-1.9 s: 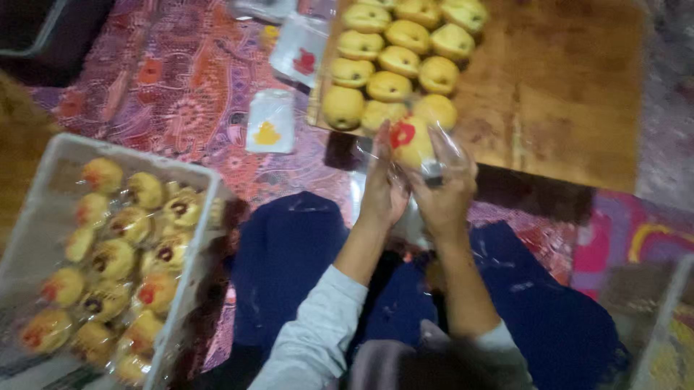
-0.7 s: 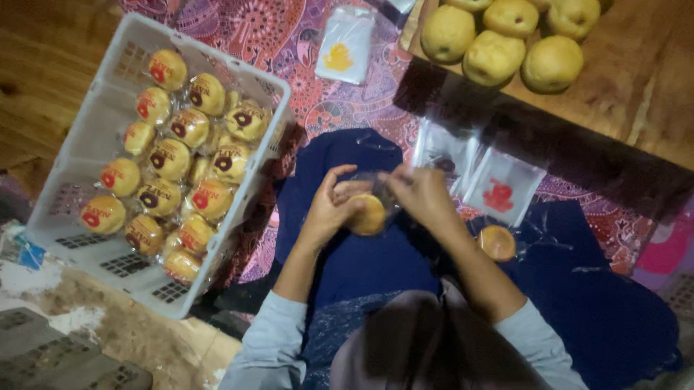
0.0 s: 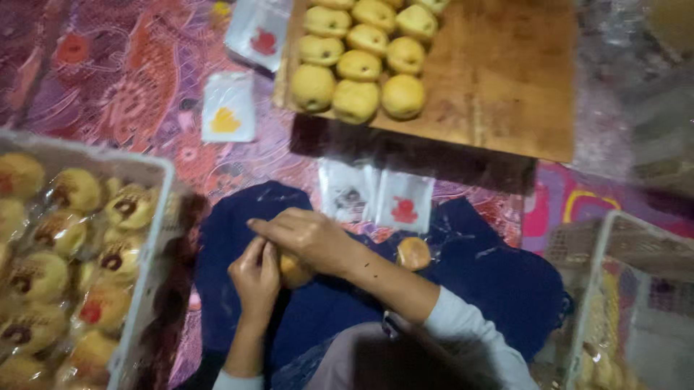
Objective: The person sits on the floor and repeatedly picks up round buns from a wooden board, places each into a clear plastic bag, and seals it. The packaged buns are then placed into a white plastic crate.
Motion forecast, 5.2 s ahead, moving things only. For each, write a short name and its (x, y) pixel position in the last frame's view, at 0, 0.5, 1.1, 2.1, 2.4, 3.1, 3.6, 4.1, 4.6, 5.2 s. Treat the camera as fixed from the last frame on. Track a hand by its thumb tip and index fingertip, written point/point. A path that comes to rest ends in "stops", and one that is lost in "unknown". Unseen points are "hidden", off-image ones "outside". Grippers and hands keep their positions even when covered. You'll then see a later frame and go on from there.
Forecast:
bun in red-logo plastic bag: (293, 269) (293, 245) (280, 234) (387, 253) stops
round yellow bun: (402, 96) (402, 96) (402, 96) (402, 96) (402, 96) (402, 96) (367, 172) (339, 151) (287, 268) (277, 263)
clear plastic bag with brown logo: hidden hidden (338, 183) (350, 189) (366, 186) (365, 168) (323, 151) (340, 152) (286, 258) (275, 253)
left hand: (270, 241)/(270, 230) (284, 250)/(267, 232) (249, 252)/(253, 259) (363, 192)/(363, 187) (346, 175)/(341, 150) (334, 150)/(327, 142) (290, 139)/(305, 128) (368, 210)/(372, 194) (261, 233)/(270, 229) (249, 244)/(255, 234)
right hand: (284, 246)/(263, 226) (299, 239)/(294, 217) (317, 215)/(321, 222) (384, 183)/(402, 162) (371, 183)/(371, 170) (397, 142)/(415, 134) (363, 198)/(382, 162) (342, 179)/(355, 142) (296, 250)/(310, 244) (327, 224)/(321, 210)

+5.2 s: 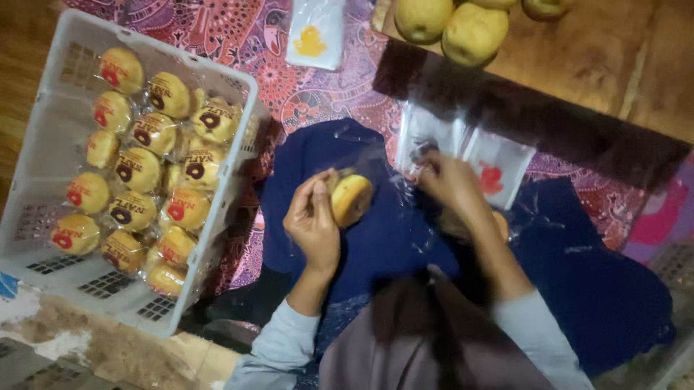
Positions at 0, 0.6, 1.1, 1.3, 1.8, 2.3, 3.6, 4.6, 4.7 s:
round yellow bun: (350, 200) (370, 196) (365, 191) (374, 210) (356, 197) (348, 204) (344, 202) (351, 217) (349, 220)
clear plastic bag with brown logo: (354, 192) (368, 191) (366, 186) (375, 207) (357, 190) (349, 199) (345, 197) (351, 210) (353, 211)
left hand: (322, 174)/(329, 163) (351, 188)/(354, 178) (342, 175)/(346, 174) (344, 174)/(350, 174) (336, 182)/(347, 182) (313, 173)/(325, 177) (305, 164)/(315, 163) (330, 173)/(336, 169) (327, 172)/(333, 170)
right hand: (405, 166)/(400, 149) (374, 191)/(367, 164) (384, 183)/(380, 171) (398, 179)/(385, 171) (375, 190)/(370, 169) (379, 179)/(378, 159) (369, 192)/(366, 184) (376, 193)/(374, 189) (408, 152)/(410, 158)

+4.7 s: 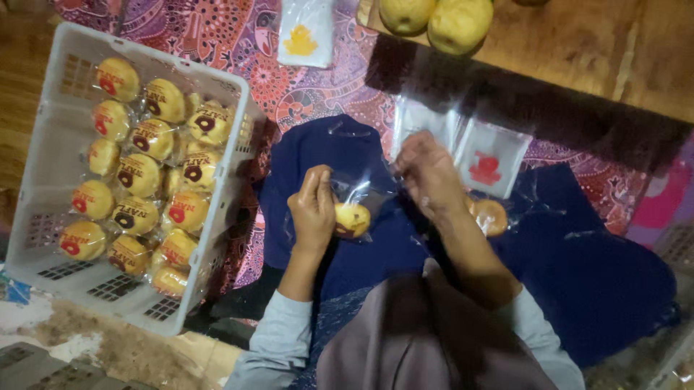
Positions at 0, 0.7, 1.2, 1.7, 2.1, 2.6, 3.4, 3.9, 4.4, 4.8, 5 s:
bun in red-logo plastic bag: (463, 202) (463, 202) (463, 202) (453, 203) (461, 207) (512, 207) (530, 230) (529, 238) (617, 227) (608, 220) (523, 208)
round yellow bun: (350, 219) (337, 192) (393, 213) (527, 190) outside hidden hidden hidden hidden hidden hidden
clear plastic bag with brown logo: (354, 209) (340, 186) (393, 213) (527, 190) outside hidden hidden hidden hidden hidden hidden
left hand: (326, 172)/(332, 170) (298, 182)/(304, 193) (375, 214)/(372, 218) (453, 200)/(431, 183) (449, 207)/(441, 184) (488, 196)/(478, 171) (487, 219)/(499, 206) (500, 230)/(504, 223) (355, 105)/(355, 83) (508, 194)/(506, 190) (449, 170)/(447, 174)
right hand: (405, 148)/(408, 153) (382, 191)/(384, 193) (407, 217)/(411, 194) (542, 181)/(530, 176) outside outside (537, 232)/(533, 214) (527, 240)/(526, 215) (620, 239)/(619, 209) (619, 224)/(628, 203) (528, 215)/(532, 200)

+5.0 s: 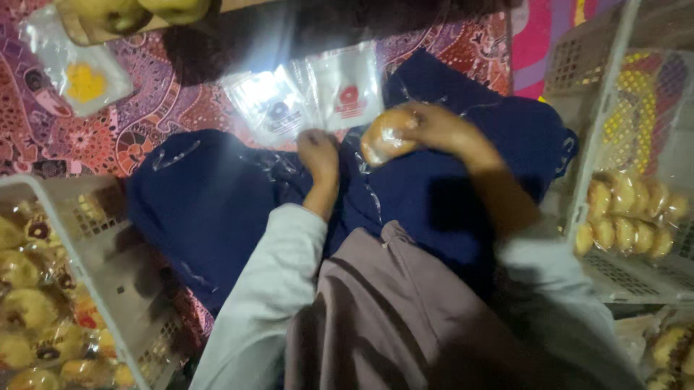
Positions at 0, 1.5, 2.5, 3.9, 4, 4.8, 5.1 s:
round yellow bun: hidden hidden outside (88, 61) (76, 144) (136, 249) (113, 253)
clear plastic bag with brown logo: (271, 105) (251, 95) (140, 46) (137, 64) (128, 134) (167, 222) (139, 220)
left hand: (322, 128)/(325, 132) (248, 88)/(246, 85) (212, 103)/(202, 97) (213, 137)/(99, 105) (189, 168)/(144, 148) (135, 244)/(134, 234) (121, 248)/(115, 237)
right hand: (402, 134)/(402, 114) (445, 48)/(459, 16) (204, 72)/(164, 18) (168, 96)/(149, 23) (167, 145)/(144, 106) (138, 167)/(117, 151) (175, 215)/(147, 211)

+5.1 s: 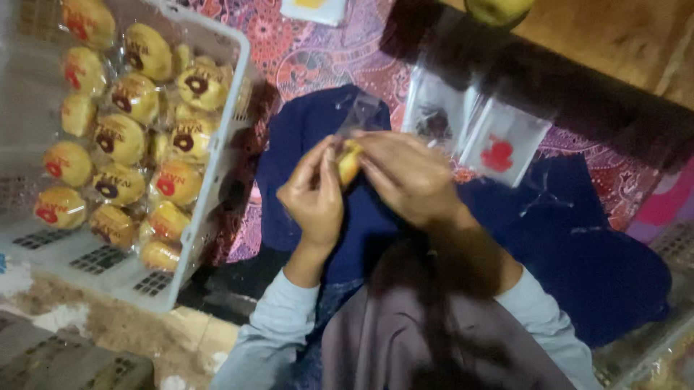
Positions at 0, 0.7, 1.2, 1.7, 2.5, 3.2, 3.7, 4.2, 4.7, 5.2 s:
round yellow bun: (348, 164) (344, 176) (357, 162) (490, 189) (493, 196) (495, 202) stops
round yellow bun: hidden hidden hidden hidden hidden hidden outside (530, 11) (394, 165) (369, 192)
clear plastic bag with brown logo: (356, 146) (343, 173) (355, 164) (489, 190) (492, 197) (495, 202) stops
clear plastic bag with brown logo: (437, 110) (437, 110) (437, 110) (451, 114) (518, 104) (538, 62) outside (526, 13) (397, 159) (369, 189)
left hand: (328, 157)/(328, 144) (300, 148)/(321, 140) (328, 163)/(330, 176) (440, 98)/(447, 83) (489, 104)/(495, 97) outside outside (523, 105)/(476, 35) (367, 150)/(375, 145) (354, 165)/(355, 155)
right hand: (383, 164)/(380, 147) (371, 154)/(357, 140) (388, 156)/(397, 165) (510, 159)/(519, 154) (516, 110)/(523, 83) (572, 15)/(555, 18) outside (494, 63)/(553, 2) (413, 161)/(416, 154) (373, 166)/(362, 145)

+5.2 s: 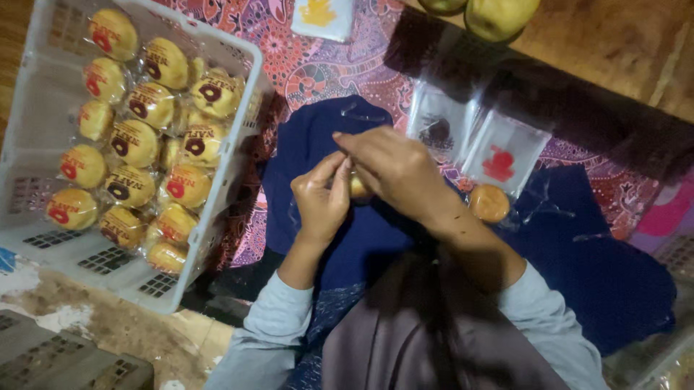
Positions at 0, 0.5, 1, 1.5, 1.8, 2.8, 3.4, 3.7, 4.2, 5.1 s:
round yellow bun: (359, 184) (367, 180) (372, 147) (383, 176) (374, 165) (506, 189) stops
clear plastic bag with brown logo: (359, 181) (367, 178) (374, 138) (383, 170) (373, 165) (506, 189) stops
clear plastic bag with brown logo: (439, 121) (439, 121) (439, 121) (439, 121) (439, 121) (444, 115) (490, 105) (484, 102) (461, 89) (473, 58)
left hand: (346, 160)/(347, 150) (349, 155)/(352, 144) (376, 177)/(383, 168) (359, 152)/(364, 151) (340, 165)/(339, 186) (457, 121)/(459, 112) (479, 113)/(484, 104) (493, 129)/(494, 126) (505, 126)/(513, 119) (469, 4)/outside
right hand: (364, 160)/(352, 138) (375, 167)/(370, 145) (398, 185)/(399, 148) (412, 146)/(389, 144) (401, 152)/(406, 166) (497, 117)/(514, 101) (518, 113)/(513, 89) (494, 115)/(491, 83) (467, 121)/(465, 101) (493, 69)/(501, 43)

